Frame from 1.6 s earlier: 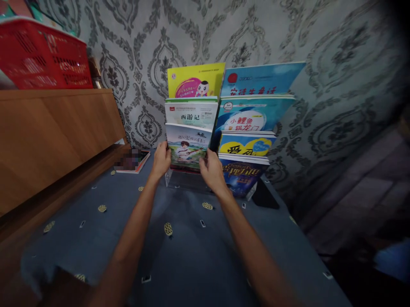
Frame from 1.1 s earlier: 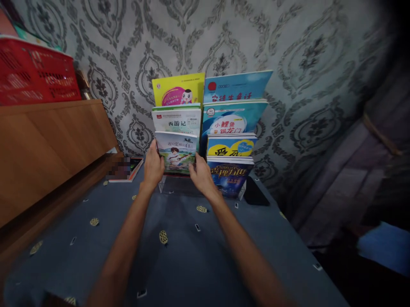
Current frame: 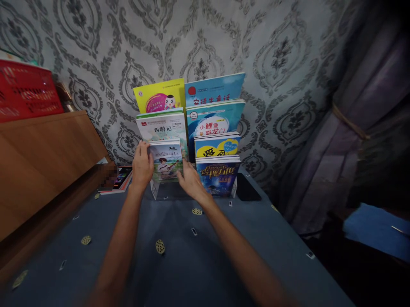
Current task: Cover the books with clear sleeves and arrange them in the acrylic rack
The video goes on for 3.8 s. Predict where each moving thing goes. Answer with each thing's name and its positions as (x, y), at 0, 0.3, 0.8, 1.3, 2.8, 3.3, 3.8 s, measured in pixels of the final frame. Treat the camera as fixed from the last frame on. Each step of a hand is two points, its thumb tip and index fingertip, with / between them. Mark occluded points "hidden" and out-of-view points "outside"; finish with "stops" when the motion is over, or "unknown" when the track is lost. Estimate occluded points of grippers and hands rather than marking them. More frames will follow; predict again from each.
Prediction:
left hand: (150, 153)/(152, 144) (151, 160)/(145, 146) (151, 163)/(149, 153) (150, 162)/(152, 156) (149, 161)/(152, 159) stops

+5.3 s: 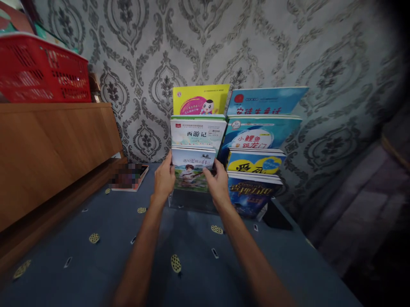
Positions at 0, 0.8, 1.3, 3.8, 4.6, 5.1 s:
left hand: (172, 167)/(173, 149) (173, 163)/(171, 145) (173, 162)/(173, 147) (178, 160)/(176, 148) (177, 162)/(176, 149) (177, 164)/(176, 150)
right hand: (204, 168)/(209, 154) (205, 169)/(216, 150) (204, 169)/(215, 148) (210, 165)/(219, 154) (203, 165)/(208, 157) (203, 166)/(207, 158)

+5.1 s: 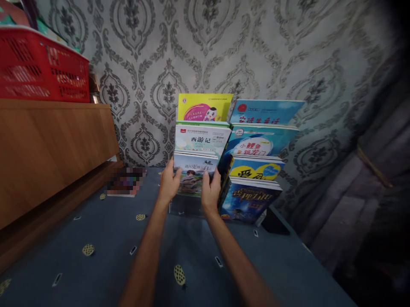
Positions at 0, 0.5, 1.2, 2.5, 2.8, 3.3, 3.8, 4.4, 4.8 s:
black and orange animal book with lion cover: (126, 181) (126, 181) (126, 181) (125, 189) (131, 195) (127, 198) (136, 213) (143, 226) (157, 245)
left hand: (180, 168)/(178, 154) (169, 166)/(165, 151) (128, 171)/(130, 166) (129, 191)/(128, 195) (136, 194)/(133, 198) (132, 204)/(124, 197) (136, 223)/(129, 213) (128, 219)/(124, 212) (139, 237)/(135, 227)
right hand: (207, 172)/(210, 163) (213, 171)/(219, 160) (139, 267)/(133, 252) (136, 267)/(132, 255) (138, 262)/(132, 256) (145, 253)/(136, 252) (169, 271)/(158, 272) (200, 280)/(189, 280) (206, 272)/(195, 270)

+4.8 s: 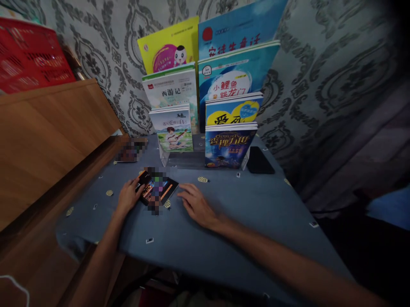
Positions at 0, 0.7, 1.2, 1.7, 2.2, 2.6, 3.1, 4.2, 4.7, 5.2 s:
black and orange animal book with lion cover: (156, 188) (196, 209) (224, 214) (224, 216) (224, 213) (224, 213) (224, 213) (239, 219) (236, 220) (236, 220)
left hand: (142, 184)/(140, 179) (182, 195)/(183, 185) (212, 195)/(217, 183) (213, 193)/(218, 183) (211, 192)/(215, 182) (205, 187)/(208, 182) (205, 187)/(209, 182) (209, 195)/(206, 195) (209, 195)/(210, 193) (210, 195)/(209, 195)
right hand: (184, 199)/(175, 198) (196, 212)/(186, 210) (220, 193)/(211, 190) (221, 191)/(214, 187) (233, 184)/(229, 184) (234, 181)/(230, 180) (234, 181)/(229, 180) (216, 189)/(204, 175) (221, 198)/(211, 183) (250, 211)/(243, 192)

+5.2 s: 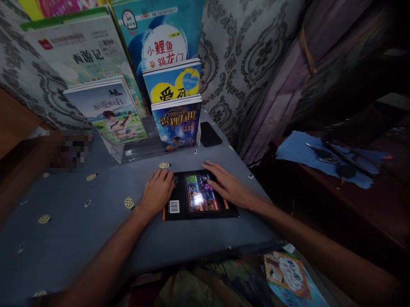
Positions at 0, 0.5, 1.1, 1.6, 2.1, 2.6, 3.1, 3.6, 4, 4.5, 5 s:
black and orange animal book with lion cover: (198, 194) (197, 190) (189, 181) (186, 180) (186, 181) (188, 181) (191, 186) stops
left hand: (172, 179)/(172, 179) (170, 178)/(170, 178) (166, 174)/(168, 168) (197, 197)/(194, 185) (199, 201)/(196, 185) (191, 195)/(196, 187) (200, 207)/(200, 196) (159, 182)/(166, 177) (155, 178)/(164, 175) (158, 180)/(164, 173) (160, 181)/(165, 175)
right hand: (208, 182)/(200, 166) (218, 207)/(209, 178) (213, 190)/(208, 177) (211, 182)/(205, 180) (194, 166)/(188, 160) (199, 158)/(194, 165) (203, 164)/(198, 168) (201, 171)/(197, 167) (169, 222)/(162, 215) (169, 187)/(164, 177) (207, 171)/(206, 164)

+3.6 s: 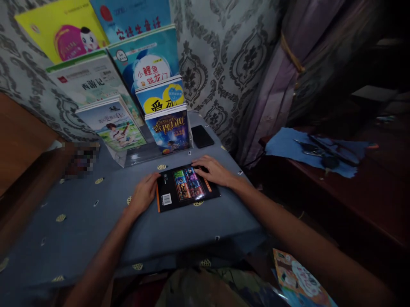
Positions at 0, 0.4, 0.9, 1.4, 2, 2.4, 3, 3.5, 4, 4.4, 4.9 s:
black and orange animal book with lion cover: (186, 186) (184, 185) (185, 186) (185, 186) (185, 186) (185, 186) (183, 186) (183, 183) (176, 167) (187, 185) (188, 187)
left hand: (156, 182)/(162, 177) (152, 179)/(160, 176) (155, 180)/(161, 174) (157, 181)/(162, 176) (161, 183)/(163, 179) (161, 183)/(163, 179) (186, 208)/(184, 188) (182, 202)/(182, 195) (152, 173)/(151, 188) (162, 183)/(160, 193) (164, 177)/(166, 172)
right hand: (193, 170)/(190, 167) (164, 216)/(158, 210) (165, 186)/(161, 178) (199, 170)/(199, 164) (206, 184)/(203, 175) (177, 223)/(171, 209) (205, 203)/(199, 196) (205, 196)/(199, 187) (193, 165)/(189, 159) (191, 167)/(193, 170) (178, 176)/(167, 164)

